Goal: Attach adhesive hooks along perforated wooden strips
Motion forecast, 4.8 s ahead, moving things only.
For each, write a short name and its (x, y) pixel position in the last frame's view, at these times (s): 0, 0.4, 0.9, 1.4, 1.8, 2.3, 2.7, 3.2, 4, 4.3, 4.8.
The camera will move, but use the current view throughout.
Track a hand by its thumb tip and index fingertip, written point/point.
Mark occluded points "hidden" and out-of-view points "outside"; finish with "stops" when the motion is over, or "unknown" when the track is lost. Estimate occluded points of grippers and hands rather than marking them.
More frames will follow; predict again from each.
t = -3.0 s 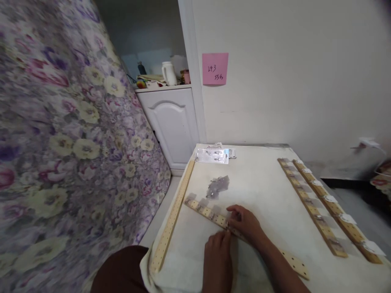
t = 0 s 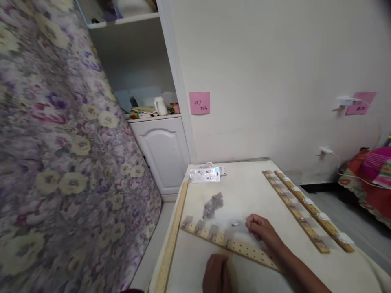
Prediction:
clear adhesive hook: (237, 223) (236, 242) (245, 256) (248, 252) stops
right hand: (246, 224)/(249, 228) (250, 239)/(254, 243) (251, 246)/(254, 249) (252, 240)/(253, 244) (250, 240)/(250, 243) stops

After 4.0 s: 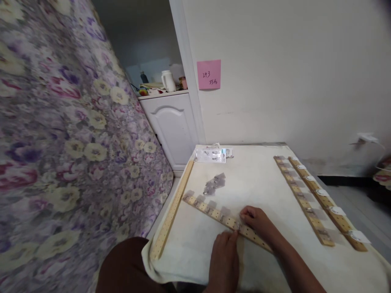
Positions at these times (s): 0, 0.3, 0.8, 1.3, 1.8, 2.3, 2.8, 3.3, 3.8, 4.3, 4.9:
left hand: (233, 251)/(240, 234) (233, 251)/(240, 233) (232, 249)/(240, 234) (232, 249)/(239, 234) (232, 249)/(240, 234) (232, 249)/(239, 233) (231, 249)/(238, 230) (231, 249)/(238, 230) (231, 249)/(237, 233) (201, 196)/(205, 194) (218, 194)/(220, 195)
right hand: (243, 217)/(242, 220) (243, 217)/(243, 220) (243, 217)/(243, 220) (242, 217)/(242, 220) (241, 224)/(243, 219) (240, 224)/(242, 218) (243, 218)/(242, 216) (241, 224)/(241, 217) (246, 220)/(246, 218) (254, 221)/(254, 223) (256, 219)/(255, 221)

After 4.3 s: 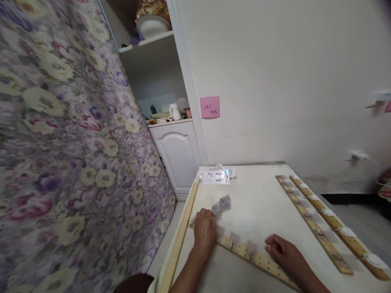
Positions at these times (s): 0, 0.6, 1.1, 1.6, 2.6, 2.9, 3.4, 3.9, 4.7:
clear adhesive hook: hidden hidden (258, 222) (266, 223) (266, 229) (265, 224) (261, 220) (272, 237) (282, 262)
clear adhesive hook: hidden hidden (260, 228) (267, 232) (273, 239) (273, 234) (272, 233) (277, 234) (277, 234)
left hand: (211, 220)/(214, 218) (227, 218)/(230, 218) (252, 224)/(254, 228) (261, 228)/(260, 229) (260, 221)/(262, 228) (259, 223)/(260, 228) (256, 221)/(256, 225) (262, 230)/(262, 237) (270, 250)/(270, 252)
right hand: (267, 247)/(268, 249) (269, 245)/(268, 247) (270, 242)/(268, 244) (271, 234)/(269, 235) (279, 231)/(282, 241) (281, 231)/(282, 240) (281, 234)/(281, 239) (281, 230)/(277, 234) (277, 239)/(278, 244)

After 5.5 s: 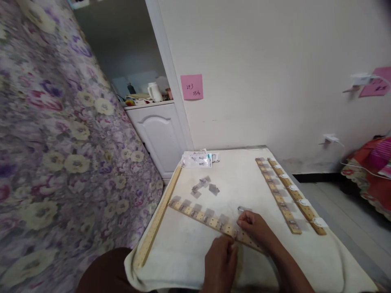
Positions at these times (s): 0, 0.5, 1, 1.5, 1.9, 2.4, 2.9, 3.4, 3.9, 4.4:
left hand: (231, 251)/(235, 251) (232, 243)/(234, 247) (231, 237)/(233, 246) (231, 238)/(233, 246) (231, 238)/(233, 246) (231, 238)/(233, 246) (230, 242)/(233, 248) (228, 247)/(232, 251) (230, 247)/(233, 237) (229, 247)/(230, 236)
right hand: (239, 222)/(242, 225) (242, 224)/(242, 225) (242, 224)/(243, 225) (242, 224)/(243, 226) (241, 224)/(243, 226) (239, 229)/(244, 226) (240, 231)/(245, 227) (246, 223)/(247, 221) (252, 211)/(250, 207) (248, 214)/(248, 209)

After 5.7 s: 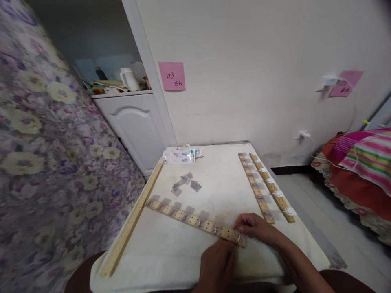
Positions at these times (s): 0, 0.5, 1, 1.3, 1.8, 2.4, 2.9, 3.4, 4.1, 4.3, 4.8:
left hand: (232, 252)/(237, 251) (233, 252)/(238, 254) (232, 250)/(239, 245) (232, 251)/(239, 245) (231, 250)/(238, 241) stops
right hand: (239, 230)/(236, 231) (238, 227)/(233, 230) (234, 225)/(228, 227) (235, 225)/(230, 225) (236, 223)/(230, 223) (235, 223)/(230, 223) (235, 222)/(230, 222) (237, 232)/(231, 223) (235, 227)/(232, 223) (235, 226)/(232, 222) (237, 232)/(232, 223)

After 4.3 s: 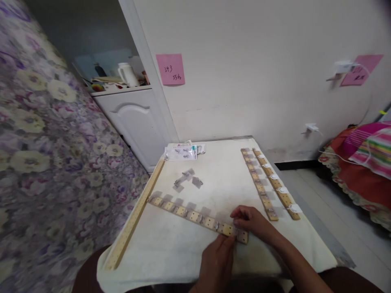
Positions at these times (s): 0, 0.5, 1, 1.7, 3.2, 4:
left hand: (230, 248)/(237, 237) (231, 247)/(238, 239) (232, 248)/(238, 241) (226, 256)/(236, 238) (228, 243)/(236, 242) (217, 261)/(223, 258)
right hand: (236, 223)/(233, 219) (238, 229)/(233, 220) (239, 232)/(233, 221) (240, 226)/(236, 219) (242, 232)/(242, 220) (240, 245)/(242, 239)

